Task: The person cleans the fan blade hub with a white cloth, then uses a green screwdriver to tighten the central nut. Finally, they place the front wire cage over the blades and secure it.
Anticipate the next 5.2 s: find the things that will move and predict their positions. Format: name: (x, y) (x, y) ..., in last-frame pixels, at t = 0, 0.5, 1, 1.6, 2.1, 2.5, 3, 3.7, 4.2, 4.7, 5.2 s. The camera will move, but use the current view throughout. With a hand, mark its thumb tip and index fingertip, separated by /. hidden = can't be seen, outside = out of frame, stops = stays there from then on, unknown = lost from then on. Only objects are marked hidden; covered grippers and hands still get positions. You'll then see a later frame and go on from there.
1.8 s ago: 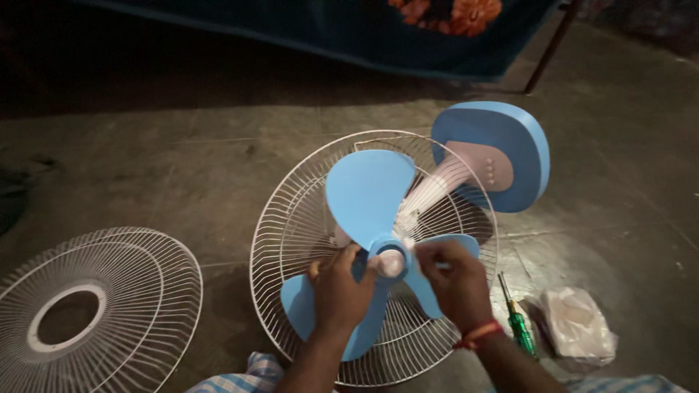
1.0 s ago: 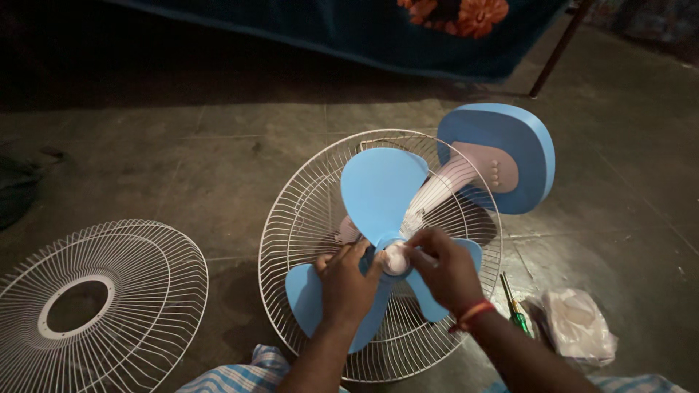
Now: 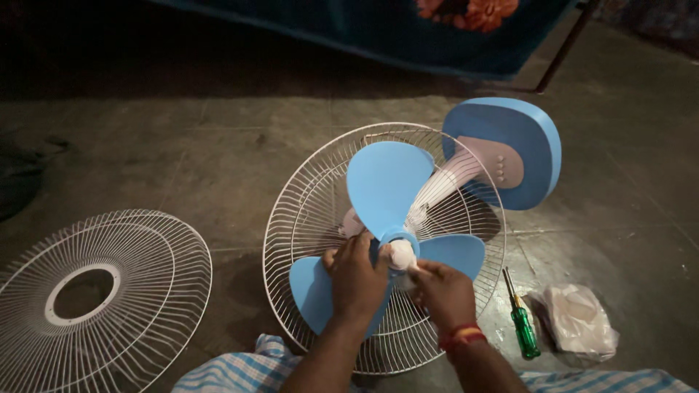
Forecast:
small white cloth: (413, 263) (396, 247) (427, 247) (407, 268) (382, 193) (374, 203) (396, 199) (463, 221) (447, 338) (485, 358) (485, 358)
right hand: (414, 272)/(414, 267) (412, 251)/(405, 243) (435, 269)/(437, 262) (428, 283)/(417, 268) (390, 207)/(385, 206) (387, 216)/(382, 211) (407, 212)/(404, 210) (475, 243)/(475, 236) (445, 326)/(449, 328) (470, 333)/(478, 330) (403, 265)/(400, 253)

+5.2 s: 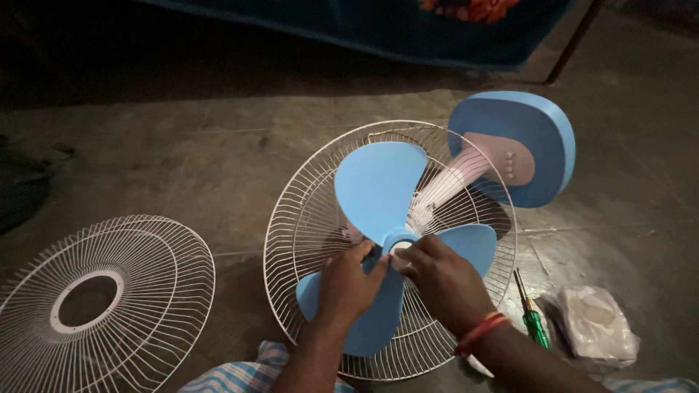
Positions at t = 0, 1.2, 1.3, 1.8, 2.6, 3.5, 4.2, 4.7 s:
right hand: (401, 270)/(397, 257) (414, 262)/(414, 259) (415, 261)/(413, 260) (398, 265)/(406, 259) (398, 266)/(411, 261) (397, 264)/(415, 264) (401, 258)/(419, 262) (407, 278)/(403, 261)

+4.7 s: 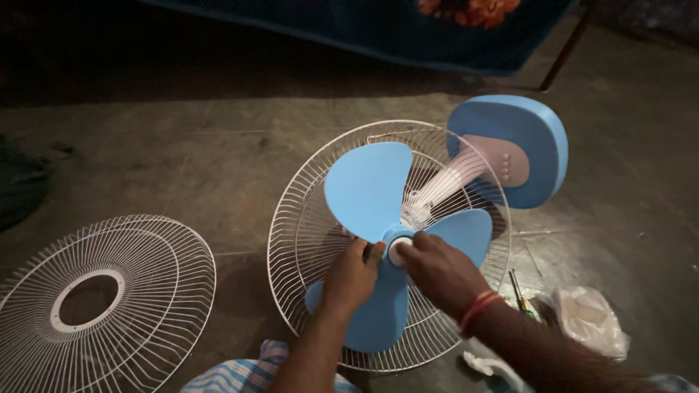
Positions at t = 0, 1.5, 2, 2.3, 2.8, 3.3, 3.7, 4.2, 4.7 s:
white central cap nut: (401, 251) (400, 260) (403, 260) (401, 265) (404, 252) (400, 260) stops
right hand: (405, 270)/(401, 254) (402, 273)/(403, 253) (394, 261)/(413, 266) (406, 282)/(400, 269) (397, 253)/(418, 253) (401, 275)/(400, 264) (401, 275)/(420, 258) (392, 260)/(412, 258) (407, 273)/(400, 263)

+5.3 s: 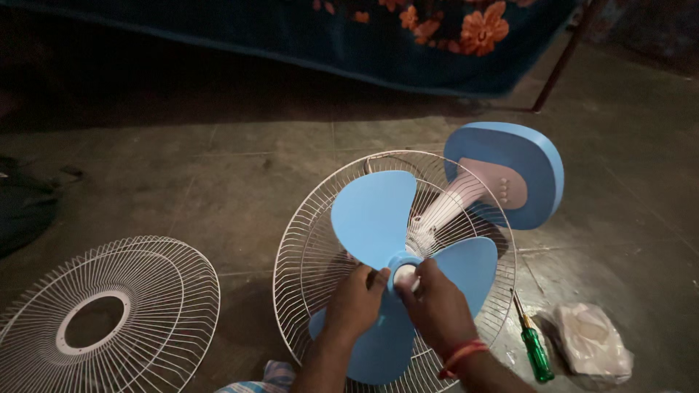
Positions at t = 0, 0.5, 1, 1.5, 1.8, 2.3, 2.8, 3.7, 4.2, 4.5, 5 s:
left hand: (386, 272)/(376, 282) (385, 272)/(377, 281) (390, 272)/(380, 279) (391, 276)/(383, 277) (394, 274)/(384, 273) (394, 278)/(384, 274) (400, 297)/(384, 276) (421, 293)/(412, 271) (415, 294)/(416, 275) (395, 287)/(399, 275) (393, 276)/(392, 259)
right hand: (400, 283)/(420, 283) (415, 298)/(418, 276) (401, 285)/(417, 272) (412, 296)/(409, 278) (415, 287)/(428, 270) (411, 296)/(415, 285) (441, 264)/(445, 247) (447, 281)/(470, 246) (458, 302)/(469, 255) (453, 303)/(466, 265) (399, 295)/(410, 270)

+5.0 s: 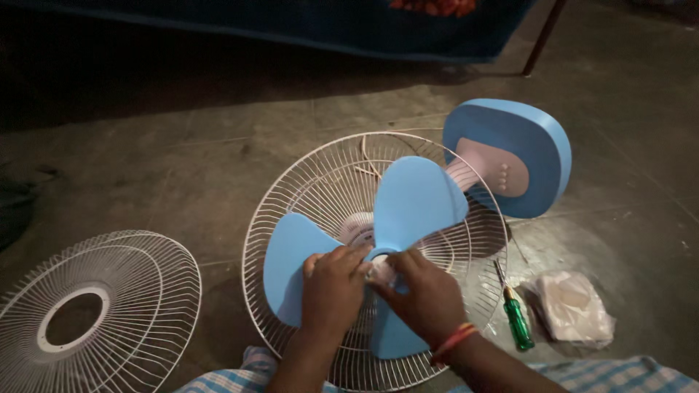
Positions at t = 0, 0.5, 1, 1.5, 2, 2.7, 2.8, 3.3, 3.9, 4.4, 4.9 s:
left hand: (369, 266)/(369, 247) (365, 262)/(371, 248) (363, 266)/(364, 251) (363, 265)/(363, 249) (364, 262)/(363, 251) (371, 269)/(354, 267) (369, 264)/(351, 281) (363, 261)/(351, 265) (363, 260)/(349, 260) stops
right hand: (376, 285)/(386, 259) (380, 287)/(372, 269) (372, 286)/(384, 268) (379, 291)/(380, 266) (373, 288)/(385, 271) (376, 284)/(401, 281) (377, 281)/(402, 280) (377, 277)/(387, 260) (380, 281)/(379, 271) (384, 284)/(392, 260) (373, 274)/(386, 269)

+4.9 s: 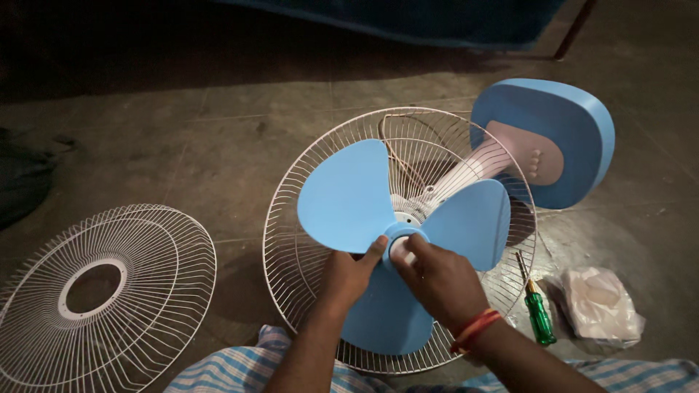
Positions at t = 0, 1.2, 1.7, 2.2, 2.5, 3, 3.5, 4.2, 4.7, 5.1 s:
right hand: (395, 256)/(407, 252) (395, 261)/(407, 249) (408, 270)/(399, 253) (396, 254)/(397, 235) (392, 248)/(412, 241) (399, 272)/(393, 258) (398, 257)/(423, 248) (395, 260)/(409, 253) (416, 268)/(401, 253) (395, 262)/(418, 253)

